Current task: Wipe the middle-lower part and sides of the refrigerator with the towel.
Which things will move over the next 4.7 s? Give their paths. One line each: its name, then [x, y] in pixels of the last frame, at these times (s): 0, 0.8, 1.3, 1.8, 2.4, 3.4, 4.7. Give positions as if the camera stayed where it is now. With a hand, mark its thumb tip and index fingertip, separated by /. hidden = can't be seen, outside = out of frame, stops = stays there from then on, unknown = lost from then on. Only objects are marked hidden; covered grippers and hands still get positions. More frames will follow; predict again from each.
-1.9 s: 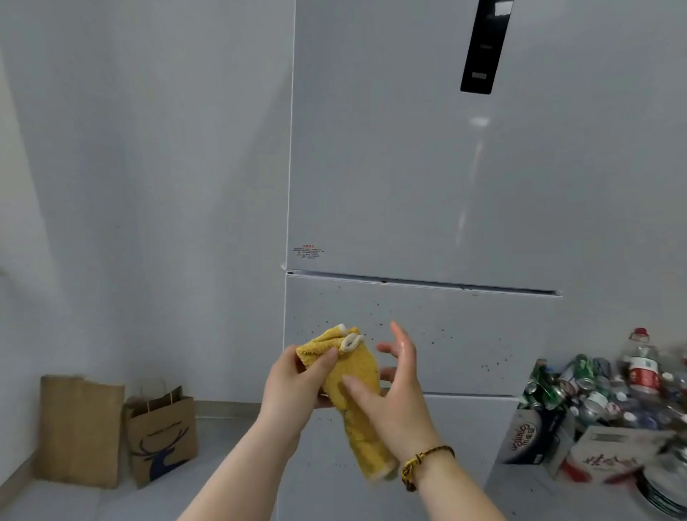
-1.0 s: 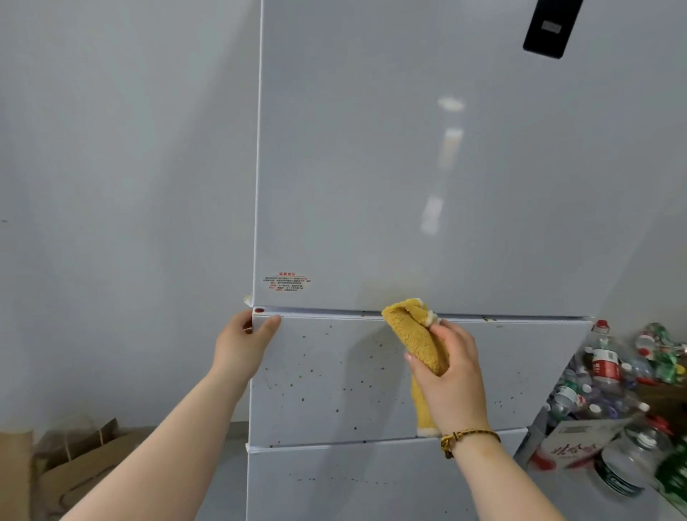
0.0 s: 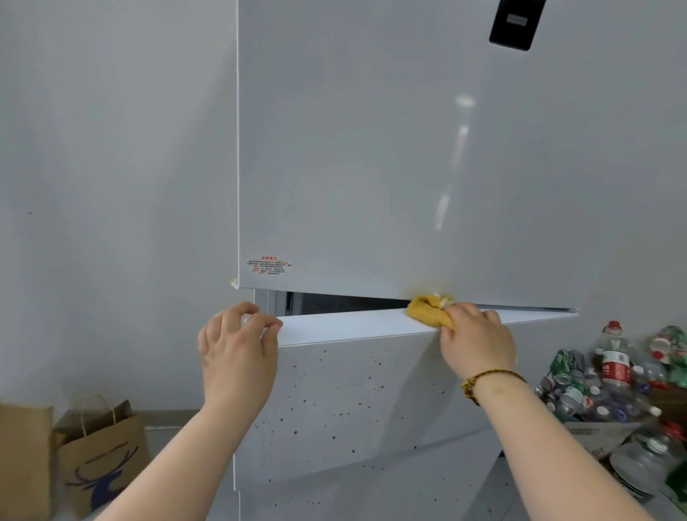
yellow towel: [430, 310] [449, 314] [394, 308] [364, 312] [350, 316] [312, 299] [279, 316]
white middle refrigerator door: [392, 395] [392, 401] [388, 378] [392, 364] [400, 361] stops
left hand: [269, 318]/[274, 317] [304, 339]/[299, 339] [294, 319]/[290, 313] [235, 305]/[236, 288] [230, 306]/[241, 285] [243, 328]/[245, 316] [222, 307]/[243, 305]
right hand: [445, 316]/[440, 295] [463, 321]/[454, 299] [405, 323]/[402, 315] [368, 330]/[370, 307] [366, 328]/[361, 302] [329, 305]/[314, 277] [283, 323]/[261, 306]

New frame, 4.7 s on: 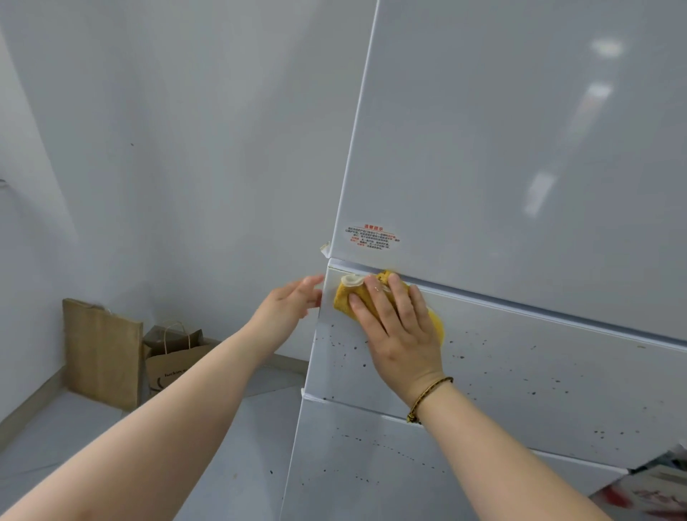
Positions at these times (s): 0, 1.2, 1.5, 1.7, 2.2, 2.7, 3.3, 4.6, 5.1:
yellow towel: [376, 299] [410, 302] [401, 346] [469, 299] [502, 315] [528, 344] [635, 353] outside [664, 406]
left hand: [311, 275]/[333, 276] [340, 304]/[332, 252] [381, 324]/[357, 274] [401, 344]/[384, 310] [426, 352]/[407, 306] [466, 368]/[465, 317] [491, 380]/[462, 330] [536, 407]/[494, 353] [536, 410]/[530, 351]
right hand: [378, 308]/[356, 283] [423, 315]/[402, 295] [413, 356]/[385, 335] [489, 320]/[466, 291] [525, 334]/[494, 308] [545, 359]/[514, 335] [622, 368]/[655, 336] outside [664, 413]/outside

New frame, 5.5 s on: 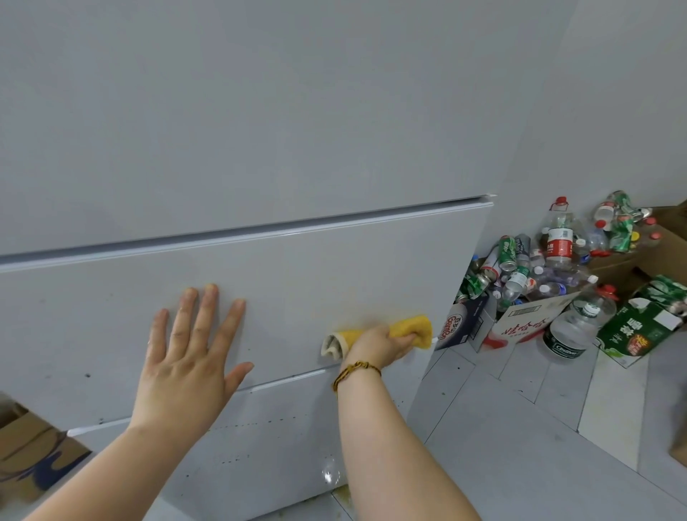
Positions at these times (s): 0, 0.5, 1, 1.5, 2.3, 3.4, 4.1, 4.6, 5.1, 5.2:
yellow towel: [384, 334] [402, 340] [329, 352] [210, 308] [108, 381] [44, 353] [221, 393] [346, 347] [464, 344] [487, 338]
left hand: [255, 347]/[239, 284] [252, 349]/[240, 287] [174, 364]/[167, 314] [28, 397]/[9, 331] outside outside [36, 432]/[3, 374] [208, 393]/[202, 327] [317, 349]/[337, 295] [339, 352]/[365, 300]
right hand: [384, 335]/[414, 334] [401, 342]/[431, 338] [315, 357]/[356, 349] [179, 330]/[234, 289] [132, 393]/[70, 374] [48, 365]/[11, 351] [220, 418]/[191, 408] [351, 369]/[323, 351] [473, 343]/[477, 302] [496, 336]/[500, 295]

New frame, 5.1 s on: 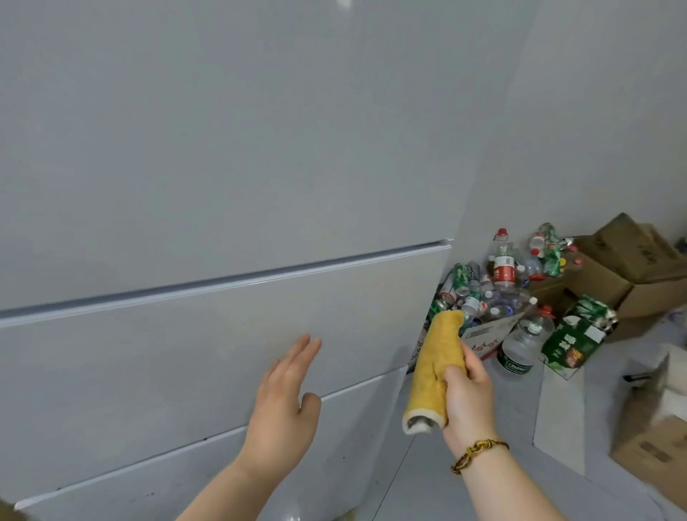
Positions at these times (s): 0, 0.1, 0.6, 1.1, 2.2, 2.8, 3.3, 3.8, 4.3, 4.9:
yellow towel: [435, 371] [454, 364] [494, 283] [432, 331] [427, 322] [428, 311] [435, 310] [444, 255] [451, 240] [403, 291]
left hand: [305, 386]/[323, 332] [327, 387]/[349, 336] [441, 309]/[421, 267] [442, 318]/[430, 267] [435, 333]/[411, 291] [454, 317]/[423, 288] [432, 343]/[405, 302] [445, 315]/[414, 292] [448, 318]/[415, 292] [437, 338]/[404, 301]
right hand: [442, 369]/[444, 331] [461, 361]/[462, 324] [493, 278]/[490, 249] [438, 325]/[416, 307] [428, 322]/[409, 308] [431, 313]/[408, 290] [436, 322]/[429, 291] [453, 253]/[433, 248] [452, 251]/[450, 226] [405, 304]/[393, 275]

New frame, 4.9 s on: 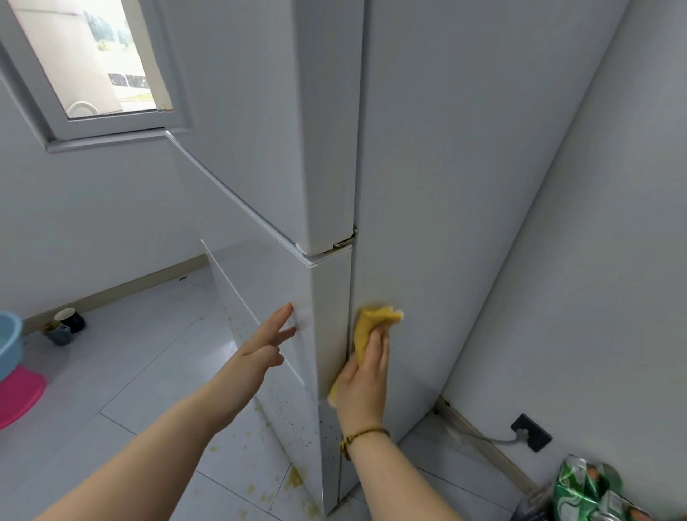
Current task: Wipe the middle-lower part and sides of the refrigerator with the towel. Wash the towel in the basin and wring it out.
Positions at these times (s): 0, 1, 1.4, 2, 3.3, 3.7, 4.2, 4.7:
yellow towel: [368, 335] [278, 354] [88, 335] [28, 258] outside outside outside outside
left hand: [270, 366]/[295, 306] [206, 308]/[235, 269] [103, 298]/[111, 257] [10, 224]/[11, 233] outside outside outside outside
right hand: [351, 346]/[375, 308] [248, 399]/[251, 354] [82, 308]/[96, 300] [36, 250]/[46, 259] outside outside outside outside

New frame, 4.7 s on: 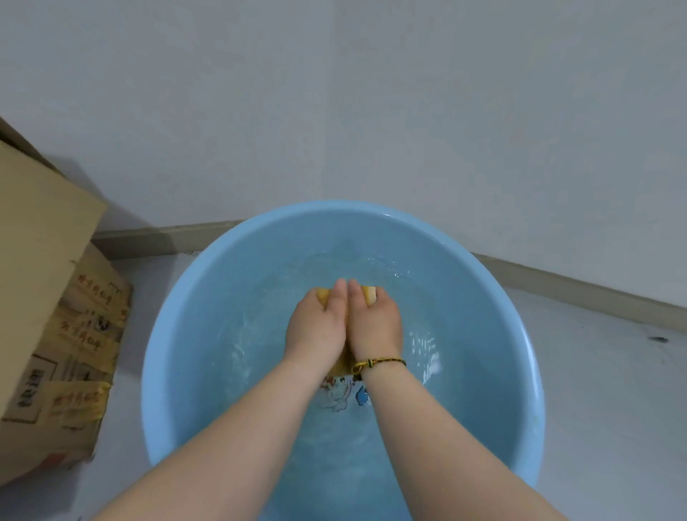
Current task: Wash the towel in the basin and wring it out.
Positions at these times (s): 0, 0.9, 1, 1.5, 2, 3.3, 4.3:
yellow towel: [346, 328] [331, 377] [331, 380] [348, 348] [332, 316] [346, 356] [316, 345]
left hand: [333, 272]/[337, 309] [312, 326]/[290, 343] [313, 322]/[297, 340] [327, 279]/[336, 318] [312, 234]/[328, 260] [296, 404]/[306, 354] [286, 234]/[291, 284]
right hand: [352, 276]/[359, 305] [361, 348]/[367, 356] [358, 346]/[362, 356] [360, 284]/[362, 313] [357, 320]/[383, 260] [318, 394]/[338, 385] [282, 372]/[318, 375]

